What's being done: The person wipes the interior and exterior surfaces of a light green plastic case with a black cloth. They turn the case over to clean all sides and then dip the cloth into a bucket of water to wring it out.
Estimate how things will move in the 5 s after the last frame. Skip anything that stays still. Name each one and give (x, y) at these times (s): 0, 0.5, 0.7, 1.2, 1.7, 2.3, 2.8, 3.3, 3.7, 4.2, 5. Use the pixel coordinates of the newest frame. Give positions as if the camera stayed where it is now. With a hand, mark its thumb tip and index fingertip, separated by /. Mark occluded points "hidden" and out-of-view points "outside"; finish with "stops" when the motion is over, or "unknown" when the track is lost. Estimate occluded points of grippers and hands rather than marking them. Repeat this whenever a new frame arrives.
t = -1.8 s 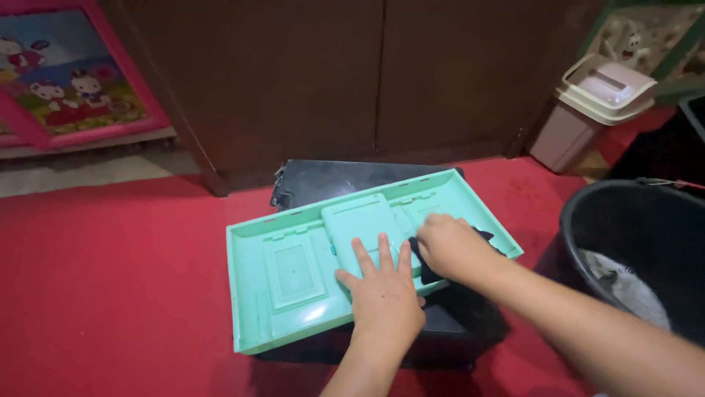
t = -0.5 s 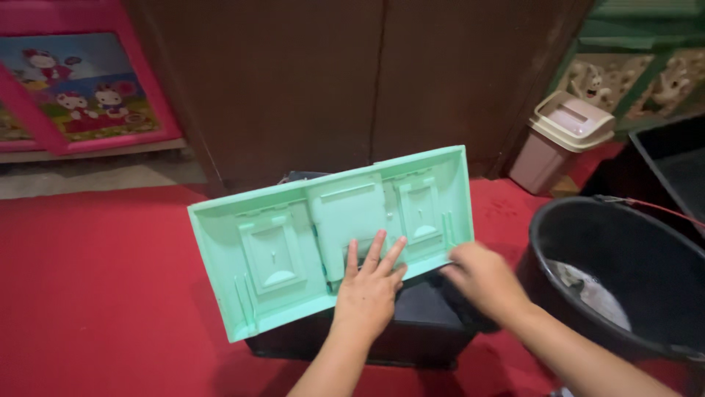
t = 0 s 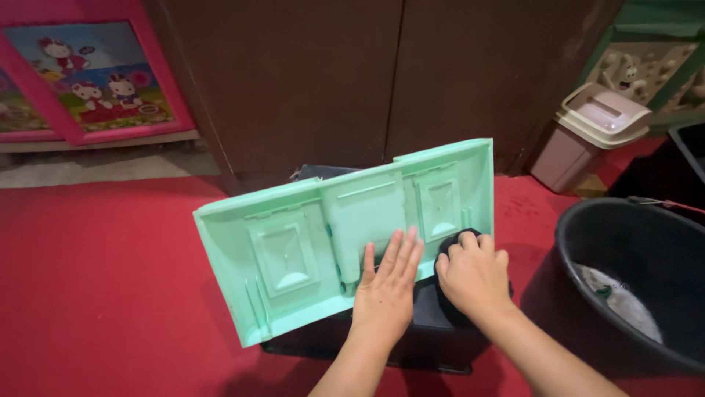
light green plastic case panel: (358, 240) (349, 232) (351, 233) (354, 234) (355, 245) (367, 268) stops
black cloth: (457, 259) (451, 260) (454, 266) (445, 275) (414, 318) (408, 220) (419, 224) (416, 224) (429, 234) (422, 225) (377, 218)
left hand: (400, 282)/(416, 240) (366, 210)/(337, 160) (363, 218)/(334, 180) (369, 217)/(341, 180) (366, 218)/(339, 179) (363, 245)/(330, 216) (362, 244)/(333, 217) (363, 242)/(333, 218) (363, 237)/(331, 220) stops
right hand: (440, 257)/(451, 258) (439, 262)/(443, 256) (431, 264)/(442, 266) (432, 277)/(432, 259) (418, 287)/(409, 276) (402, 191)/(403, 189) (413, 192)/(410, 197) (403, 197)/(399, 199) (423, 211)/(451, 219) (397, 206)/(410, 185) (372, 204)/(365, 204)

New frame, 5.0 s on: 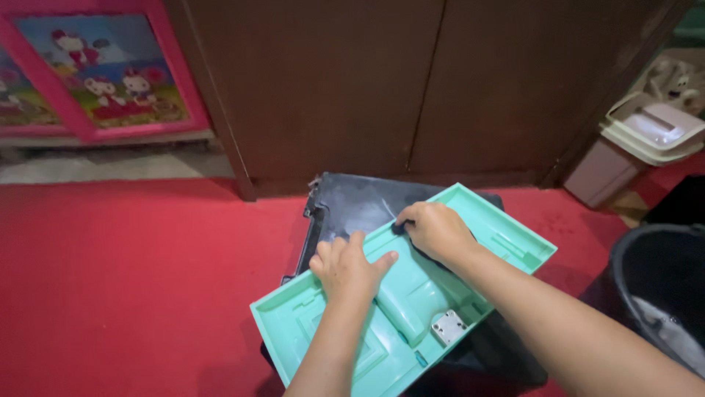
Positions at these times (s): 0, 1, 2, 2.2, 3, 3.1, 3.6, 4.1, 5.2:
light green plastic case panel: (403, 293) (401, 295) (398, 298) (400, 300) (394, 297) (392, 295) (387, 297) (417, 218) (449, 267)
black cloth: (413, 240) (422, 240) (434, 236) (448, 230) (558, 267) (558, 266) (534, 218) (618, 240) hidden
left hand: (396, 259)/(363, 240) (394, 258)/(363, 243) (392, 265)/(352, 254) (394, 264)/(352, 254) (391, 264)/(356, 250) (390, 265)/(356, 254) (388, 265)/(352, 253) (428, 208)/(401, 182) (412, 278)/(404, 270)
right hand: (409, 225)/(400, 224) (412, 224)/(406, 220) (423, 210)/(417, 202) (442, 194)/(441, 184) (530, 251)/(520, 248) (523, 244)/(518, 244) (462, 187)/(457, 181) (566, 183)/(560, 174) (552, 389)/(543, 314)

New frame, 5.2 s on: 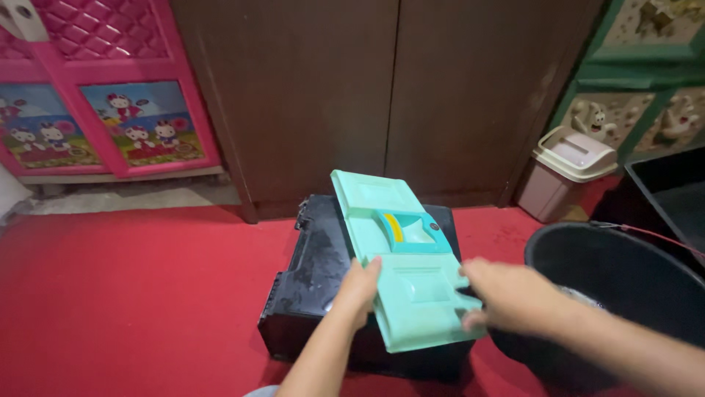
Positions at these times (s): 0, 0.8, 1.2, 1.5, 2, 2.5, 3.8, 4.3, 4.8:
light green plastic case panel: (402, 249) (394, 247) (399, 253) (394, 248) (379, 235) (392, 221) (400, 247) stops
black cloth: hidden (349, 291) (406, 306) (443, 286) (407, 254) (406, 223) (381, 256) (466, 257) (365, 222)
left hand: (378, 262)/(375, 260) (323, 254)/(349, 253) (354, 259)/(356, 260) (352, 257)/(351, 258) (349, 246)/(351, 238) (391, 226)/(399, 210) (359, 256)/(359, 264) (361, 258)/(355, 260) (365, 261)/(352, 262)
right hand: (469, 324)/(463, 274) (348, 324)/(353, 292) (414, 329)/(415, 306) (443, 288)/(446, 267) (409, 247)/(409, 233) (410, 205)/(408, 188) (376, 278)/(370, 262) (461, 250)/(458, 243) (371, 220)/(365, 213)

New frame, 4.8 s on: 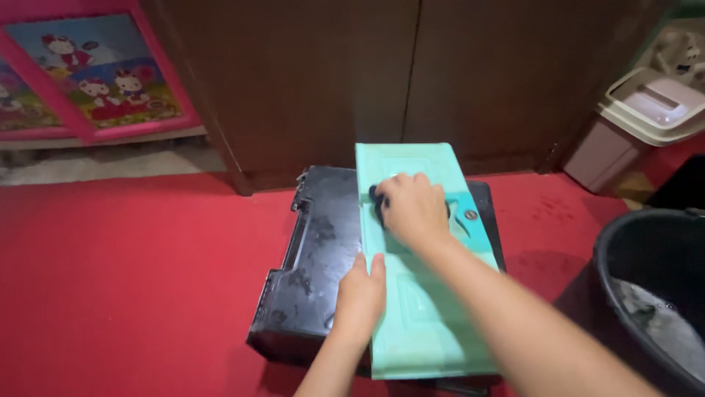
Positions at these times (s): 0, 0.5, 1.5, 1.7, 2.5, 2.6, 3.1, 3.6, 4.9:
light green plastic case panel: (422, 237) (436, 243) (436, 242) (437, 243) (427, 236) (428, 237) (434, 241) (435, 244) (430, 232)
black cloth: (382, 205) (431, 182) (447, 170) (452, 176) (427, 170) (432, 168) (461, 173) (480, 251) (521, 395)
left hand: (382, 255)/(365, 252) (378, 252)/(377, 243) (390, 248)/(380, 252) (391, 248)/(375, 250) (404, 256)/(378, 254) (406, 261)/(379, 255) (402, 265)/(374, 255) (407, 257)/(378, 253) (396, 240)/(373, 238)
right hand: (390, 203)/(382, 194) (412, 165)/(405, 161) (417, 142)/(413, 141) (420, 168)/(409, 143) (407, 141)/(412, 128) (412, 134)/(421, 121) (443, 142)/(444, 135) (471, 214)/(478, 204) (521, 355)/(519, 338)

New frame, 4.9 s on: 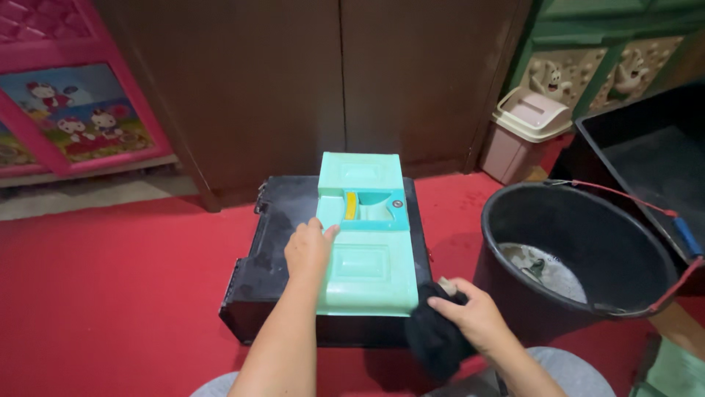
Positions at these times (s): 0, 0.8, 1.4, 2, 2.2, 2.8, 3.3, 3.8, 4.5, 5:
light green plastic case panel: (363, 221) (367, 226) (365, 225) (370, 210) (348, 178) (356, 230) (371, 235) (361, 234) stops
black cloth: (437, 334) (437, 358) (430, 335) (418, 332) (433, 285) (521, 223) (511, 161) (405, 194) (383, 208) (414, 205)
left hand: (337, 229)/(320, 231) (338, 232)/(325, 231) (338, 231)/(324, 231) (323, 217)/(318, 228) (313, 211)/(314, 223) (174, 221)/(212, 207) (203, 242)/(245, 261) (202, 248)/(240, 263) (209, 251)/(249, 266) (209, 247)/(250, 263)
right hand: (434, 303)/(435, 294) (432, 317)/(428, 318) (417, 314)/(426, 304) (416, 285)/(409, 290) (414, 262)/(411, 248) (508, 221)/(500, 205) (498, 151)/(501, 131) (376, 164)/(390, 165) (357, 185)/(370, 181) (377, 177)/(388, 178)

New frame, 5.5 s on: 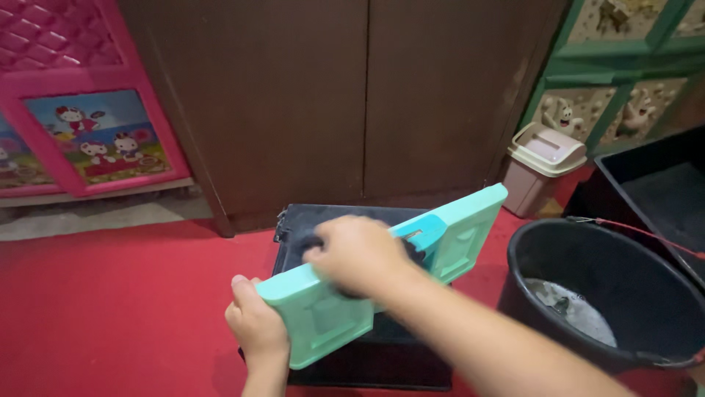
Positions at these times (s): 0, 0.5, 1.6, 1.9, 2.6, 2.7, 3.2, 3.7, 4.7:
light green plastic case panel: (391, 270) (366, 251) (439, 152) (380, 173) (353, 149) (354, 151) (361, 143) (380, 130) (376, 152)
black cloth: (358, 270) (553, 211) (548, 265) (525, 247) (462, 253) (477, 237) (460, 269) (471, 281) (499, 243)
left hand: (239, 278)/(273, 296) (197, 270)/(229, 266) (359, 242)/(334, 228) (351, 241)/(342, 232) (362, 216)/(341, 216) (362, 216)/(341, 218) (374, 216)/(355, 216) (383, 210)/(364, 209) (383, 225)/(362, 221)
right hand: (313, 254)/(325, 246) (555, 183)/(563, 183) (512, 223)/(473, 201) (500, 206)/(494, 200) (427, 304)/(419, 288) (441, 277)/(439, 266) (427, 307)/(422, 303) (428, 314)/(418, 302) (478, 263)/(471, 259)

